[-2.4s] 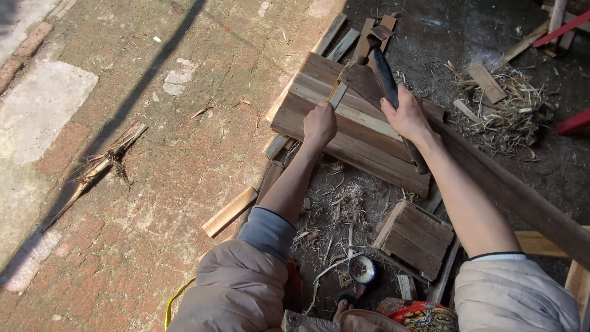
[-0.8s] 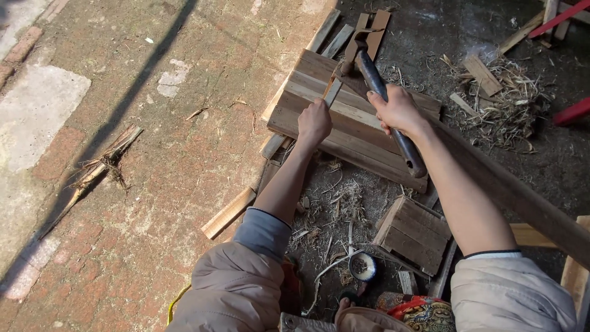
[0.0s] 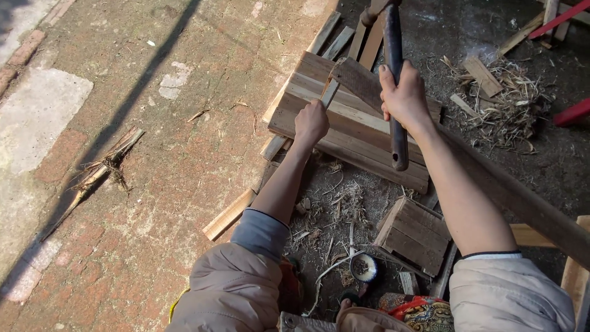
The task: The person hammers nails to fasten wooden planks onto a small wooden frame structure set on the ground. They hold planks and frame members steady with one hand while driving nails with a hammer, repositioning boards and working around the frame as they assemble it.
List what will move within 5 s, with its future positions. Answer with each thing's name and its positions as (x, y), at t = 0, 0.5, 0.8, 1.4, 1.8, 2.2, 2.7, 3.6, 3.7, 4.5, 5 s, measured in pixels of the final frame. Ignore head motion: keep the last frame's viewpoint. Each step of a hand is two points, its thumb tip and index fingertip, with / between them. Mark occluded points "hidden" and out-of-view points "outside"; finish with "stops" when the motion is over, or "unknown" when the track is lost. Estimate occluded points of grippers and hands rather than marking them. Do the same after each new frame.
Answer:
claw hammer with dark handle: (394, 65) (395, 59) (371, 83) (423, 258) (385, 265) (368, 269) (362, 272) (355, 260) (349, 260) (330, 249) (320, 252)
long dark wooden plank: (493, 180) (493, 180) (391, 151) (405, 148) (411, 164) (436, 207) (464, 244) (475, 321) (476, 319) (468, 310) (468, 298)
light wooden side frame: (312, 124) (311, 124) (312, 122) (300, 138) (300, 148) (307, 162) (302, 176) (296, 154) (296, 154) (293, 162) (295, 162)
left hand: (323, 116)/(317, 114) (318, 112)/(317, 113) (320, 118)/(316, 114) (311, 112)/(307, 105) (322, 118)/(310, 112) (330, 124)/(319, 122) (326, 146)/(313, 138) (274, 193)/(264, 185) (273, 193)/(263, 188) (273, 201)/(261, 198) (273, 202)/(261, 200)
right hand: (384, 65)/(385, 80) (381, 64)/(388, 72) (366, 86)/(367, 100) (410, 245)/(401, 245) (370, 243)/(373, 245) (348, 225)/(350, 231) (340, 227)/(329, 226) (339, 229)/(337, 226) (336, 235)/(335, 233) (323, 241)/(335, 230) (312, 249)/(325, 237)

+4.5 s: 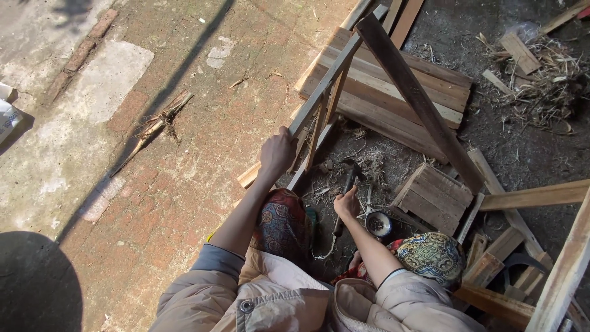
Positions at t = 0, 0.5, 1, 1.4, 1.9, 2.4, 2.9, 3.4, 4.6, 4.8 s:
claw hammer with dark handle: (347, 196) (338, 203) (340, 216) stops
long dark wooden plank: (419, 101) (418, 103) (415, 100) (407, 102) (437, 95) (499, 100) (477, 119) (465, 116) (465, 111) (459, 109)
light wooden side frame: (315, 109) (317, 108) (313, 108) (310, 103) (305, 101) (311, 105) (324, 114) (322, 112) stops
light wooden side frame: (553, 272) (553, 272) (553, 272) (553, 272) (553, 272) (553, 272) (553, 272) (553, 272) (533, 281) (532, 270)
left hand: (296, 143)/(286, 141) (297, 143)/(287, 142) (291, 143)/(279, 144) (285, 144)/(273, 145) (278, 143)/(266, 144) (282, 145)/(274, 150) (290, 154)/(283, 157) (290, 158)/(277, 158) (289, 151)/(281, 157) (287, 151)/(279, 155)
right hand: (341, 195)/(353, 187) (331, 206)/(344, 197) (416, 133)/(396, 138) (432, 129)/(419, 140) (448, 109)/(444, 117) (501, 102)/(493, 109) (492, 134)/(483, 131) (487, 132)/(475, 132) (582, 189)/outside (589, 179)/outside

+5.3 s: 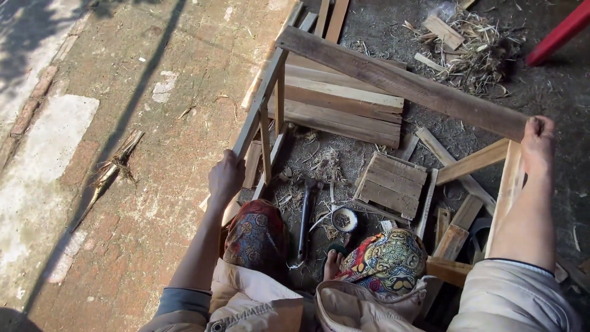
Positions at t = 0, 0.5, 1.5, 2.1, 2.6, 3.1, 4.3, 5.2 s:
long dark wooden plank: (404, 83) (403, 78) (412, 74) hidden hidden hidden hidden (482, 112)
light wooden side frame: (260, 115) (260, 111) (271, 109) (270, 113) (268, 117) (272, 117) (268, 130) (267, 116)
light wooden side frame: (493, 221) (492, 216) (504, 255) (506, 247) (501, 253) (504, 257) (488, 238) (491, 249)
left hand: (240, 159)/(232, 162) (242, 157)/(235, 159) (246, 155)/(241, 151) (246, 151)/(244, 145) (245, 150)/(244, 145) (247, 151)/(245, 144) (247, 150)/(248, 139) (244, 152)/(240, 146)
right hand: (533, 119)/(533, 118) (533, 113)/(533, 116) (516, 193)/(533, 151) (516, 185)/(542, 151) (511, 205)/(541, 177) (515, 207)/(545, 178) (512, 196)/(536, 167) (509, 183)/(524, 176)

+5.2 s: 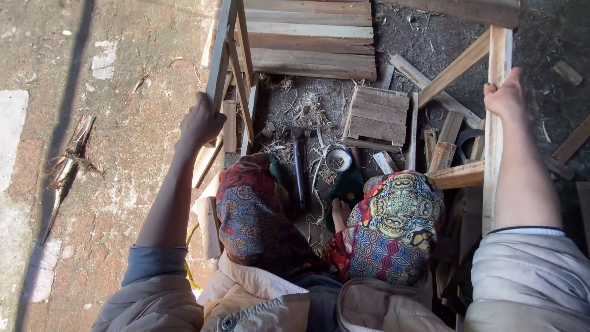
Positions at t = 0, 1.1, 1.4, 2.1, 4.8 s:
long dark wooden plank: (461, 7) outside outside outside outside
light wooden side frame: (230, 65) (224, 60) (226, 59) (232, 50) (232, 77)
light wooden side frame: (487, 148) (474, 161) (467, 148) (486, 137) hidden
left hand: (214, 111)/(208, 105) (204, 88)/(200, 54) (207, 91)/(200, 55) (229, 70)/(216, 29) outside
right hand: (493, 85)/(507, 74) (482, 61)/(523, 18) (475, 38)/outside (491, 36)/(511, 0) unknown

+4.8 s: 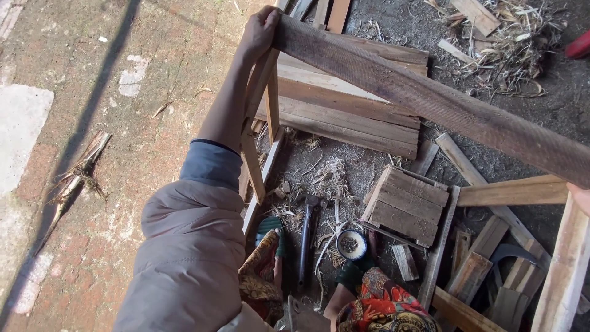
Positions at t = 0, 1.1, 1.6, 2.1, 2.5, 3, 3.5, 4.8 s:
long dark wooden plank: (433, 101) (428, 100) (428, 103) (432, 107) (420, 104) stops
light wooden side frame: (254, 148) (242, 153) (243, 155) (246, 159) (238, 152) stops
light wooden side frame: hidden (557, 289) (557, 289) (557, 289) (557, 289) (557, 289) (557, 289) outside
left hand: (276, 12)/(282, 11) (268, 15)/(277, 20) (272, 20)/(279, 24) (275, 25)/(280, 32) (266, 19)/(271, 23) (267, 27)/(273, 29) stops

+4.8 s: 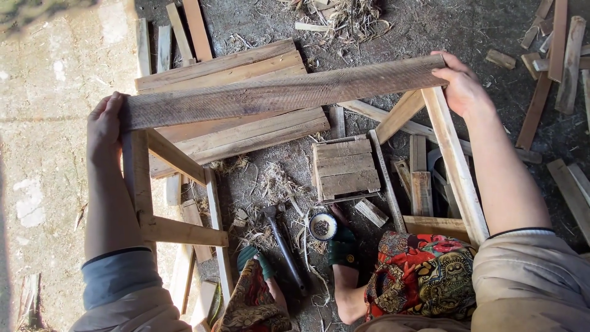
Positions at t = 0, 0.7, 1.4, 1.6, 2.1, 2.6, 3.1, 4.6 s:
long dark wooden plank: (284, 92) (286, 93) (291, 92) (297, 91) (297, 87) (306, 78) stops
light wooden side frame: (166, 221) (167, 222) (169, 221) (171, 221) (171, 219) (170, 218) (170, 214) (186, 210)
light wooden side frame: (456, 184) (455, 185) (449, 182) (448, 180) (453, 166) (454, 161) (454, 160) (460, 172)
left hand: (118, 95)/(127, 97) (120, 94)/(129, 97) (117, 94)/(128, 92) (118, 95)/(134, 95) (128, 111)/(118, 102) (145, 134)/(129, 112) (143, 146)/(119, 116) (148, 139)/(129, 115)
right hand: (436, 73)/(430, 51) (447, 60)/(435, 56) (441, 58)/(432, 57) (441, 57)/(433, 55) (442, 50)/(433, 52) (436, 48)/(427, 49) (437, 47)/(429, 49) (450, 55)/(459, 68)

